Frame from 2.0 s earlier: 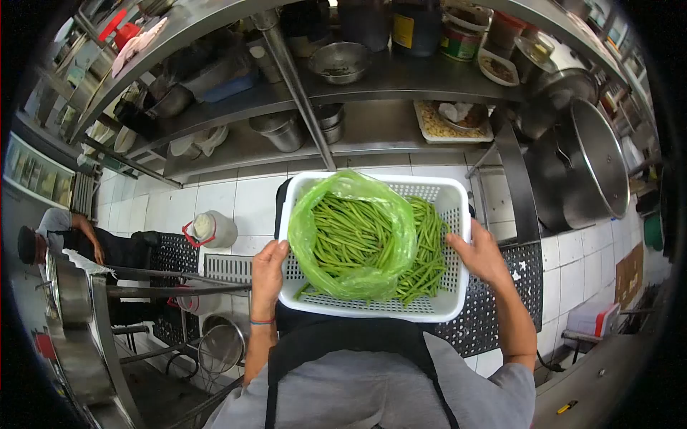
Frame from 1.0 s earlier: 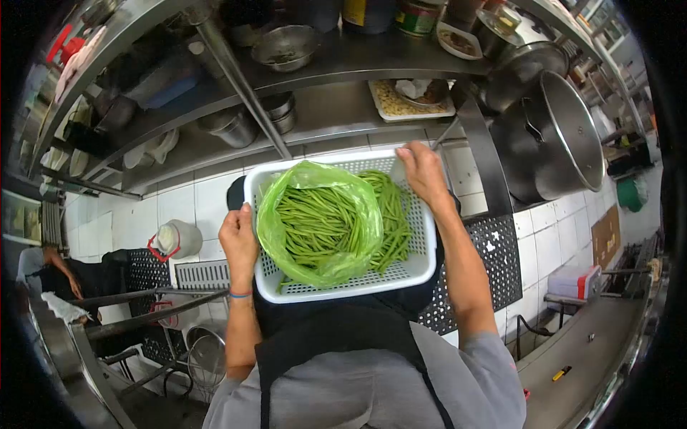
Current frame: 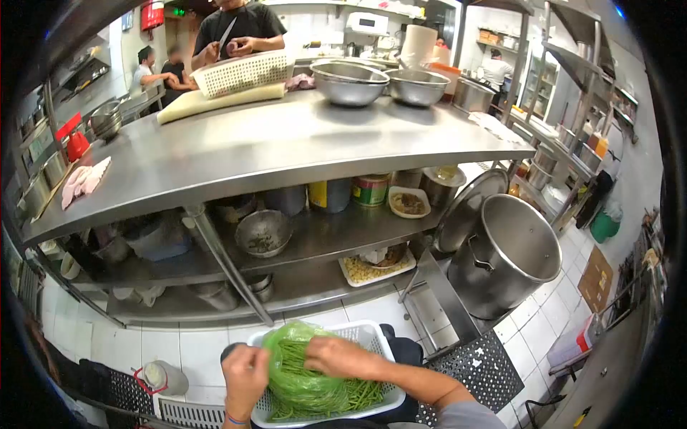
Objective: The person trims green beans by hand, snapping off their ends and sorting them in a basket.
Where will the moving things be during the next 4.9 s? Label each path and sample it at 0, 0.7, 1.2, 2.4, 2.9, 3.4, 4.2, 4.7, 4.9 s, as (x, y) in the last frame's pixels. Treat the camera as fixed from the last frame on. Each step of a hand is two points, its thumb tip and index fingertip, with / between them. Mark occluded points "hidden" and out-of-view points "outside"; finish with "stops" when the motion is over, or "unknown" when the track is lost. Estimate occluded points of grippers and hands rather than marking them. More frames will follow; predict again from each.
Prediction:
white plastic basket: (327, 378) (327, 378) (327, 378) (330, 370) (317, 320) (312, 323) stops
green plastic bag of beans: (303, 365) (322, 370) (317, 367) (325, 350) (319, 294) (315, 297) stops
green bean: hidden hidden hidden (279, 427) hidden hidden hidden (324, 355) (325, 360)
left hand: (264, 352)/(261, 357) (305, 370)/(300, 365) (294, 360)/(293, 357) (289, 408)/(299, 404) (261, 311)/(264, 311) (260, 303)/(256, 308) (242, 311)/(239, 308) (311, 361)/(314, 356) (316, 363)/(317, 362)
right hand: (312, 361)/(311, 355) (314, 369)/(312, 363) (313, 365)/(313, 358) (376, 338)/(371, 333) (367, 333)/(371, 327) (362, 333)/(369, 325) (361, 314)/(363, 307) (340, 351)/(337, 345) (340, 359)/(335, 352)

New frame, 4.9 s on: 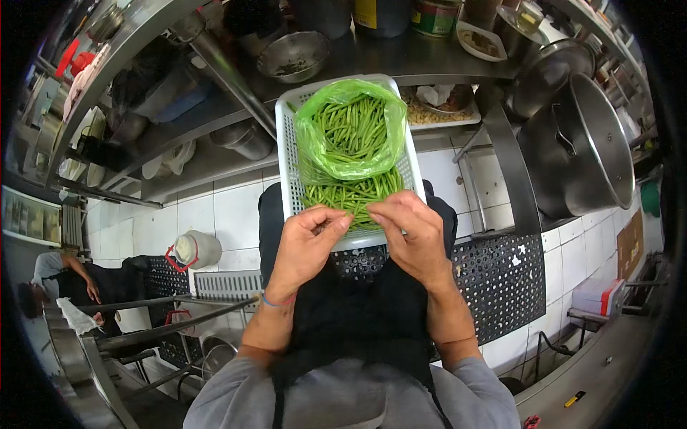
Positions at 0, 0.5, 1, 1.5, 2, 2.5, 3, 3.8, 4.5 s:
green bean: (360, 217) (353, 225) (331, 208) (318, 203) hidden hidden hidden hidden hidden
green bean: hidden hidden hidden hidden hidden hidden (344, 197) (310, 214) hidden
left hand: (347, 221)/(348, 219) (349, 228)/(353, 231) (302, 193)/(308, 184) (295, 191)/(300, 181) (321, 153)/(324, 156) (345, 119)/(335, 115) (340, 182)/(337, 181) (296, 191)/(304, 192) (341, 153)/(337, 149)
right hand: (381, 217)/(375, 205) (369, 227)/(364, 217) (390, 189)/(381, 186) (352, 214)/(346, 211) (393, 187)/(387, 183) (379, 201)/(371, 200) (357, 206)/(352, 204) (405, 186)/(399, 183) (384, 190)/(376, 191)

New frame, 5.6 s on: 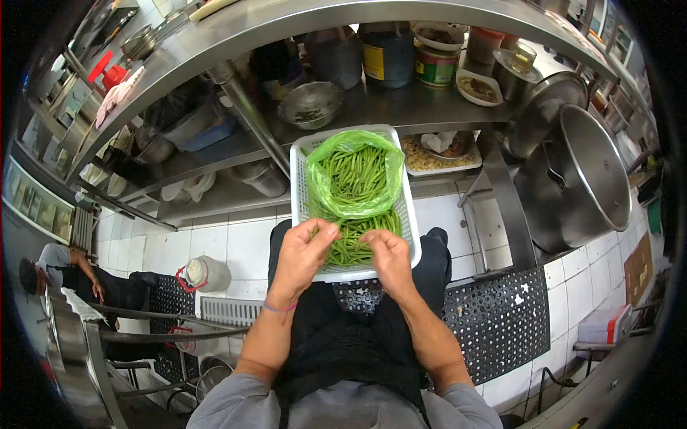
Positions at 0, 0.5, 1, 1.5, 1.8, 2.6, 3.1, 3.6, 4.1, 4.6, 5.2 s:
green bean: hidden hidden hidden hidden (324, 177) (331, 248) (346, 250) (337, 245) (342, 246) hidden hidden
left hand: (332, 226)/(337, 237) (337, 244)/(335, 259) (320, 204)/(316, 219) (339, 180)/(328, 178) (328, 181)/(319, 180) (325, 253)/(326, 257) (343, 251)/(349, 255) (335, 237)/(339, 236) (334, 255)/(336, 251) (335, 226)/(322, 226) (303, 165)/(308, 165)
right hand: (369, 238)/(361, 239) (353, 249)/(353, 240) (395, 233)/(391, 232) (383, 235)/(372, 235) (374, 233)/(366, 226) (372, 241)/(368, 233) (387, 230)/(377, 231) (350, 248)/(342, 256) (359, 240)/(358, 243) (408, 223)/(399, 230) (393, 161)/(404, 162)

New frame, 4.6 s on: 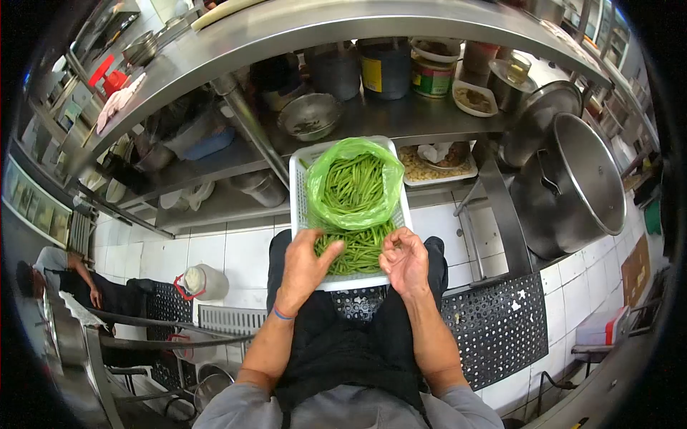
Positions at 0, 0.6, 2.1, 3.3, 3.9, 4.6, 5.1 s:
left hand: (334, 236)/(321, 236) (302, 175)/(307, 176) (318, 152)/(309, 136) (334, 225)/(341, 216) (255, 219)/(284, 212) (269, 219)/(277, 214) (281, 172)/(281, 168)
right hand: (405, 233)/(397, 239) (390, 173)/(401, 173) (379, 138)/(390, 138) (388, 156)/(396, 138) (410, 192)/(409, 193) (412, 199)/(411, 199) (398, 207)/(398, 206)

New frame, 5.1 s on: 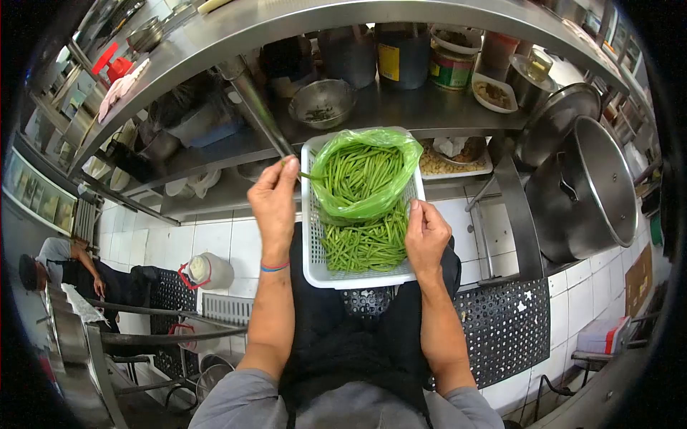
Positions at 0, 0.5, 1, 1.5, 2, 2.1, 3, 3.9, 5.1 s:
green bean: (311, 177) (324, 225) (341, 226) (349, 290) (373, 266) (375, 265) hidden hidden hidden
left hand: (293, 164)/(293, 159) (284, 203)/(295, 200) (309, 229)/(314, 223) (344, 262)/(348, 266) (363, 269)/(366, 266) (363, 268)/(366, 265) (347, 234)/(345, 234) (362, 232)/(358, 232) (330, 207)/(322, 207)
right hand: (416, 204)/(415, 203) (359, 242)/(356, 223) (370, 227)/(371, 228) (391, 215)/(391, 219) (398, 210)/(397, 224) (395, 206)/(396, 222) (392, 212)/(387, 212) (372, 227)/(372, 226) (391, 218)/(388, 204)

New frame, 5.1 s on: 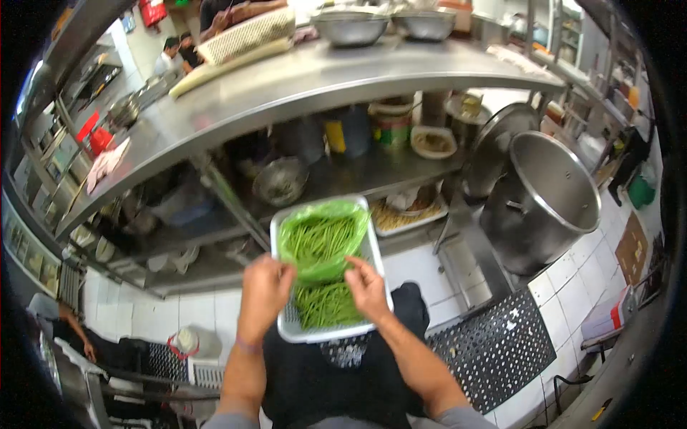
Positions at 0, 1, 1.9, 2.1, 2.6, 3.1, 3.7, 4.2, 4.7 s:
green bean: hidden (321, 290) (314, 294) (314, 291) (309, 297) hidden hidden hidden hidden
left hand: (292, 270)/(285, 271) (303, 300)/(302, 291) (304, 294)/(305, 290) (302, 295)/(302, 289) (308, 306)/(304, 296) (314, 250)/(307, 247) (287, 306)/(287, 300) (286, 307)/(286, 302) (303, 299)/(302, 296)
right hand: (348, 273)/(345, 263) (349, 273)/(344, 274) (326, 301)/(326, 299) (325, 303)/(326, 304) (346, 274)/(345, 282) (356, 266)/(353, 276) (332, 288)/(328, 270) (330, 292)/(331, 288) (328, 297)/(324, 290)

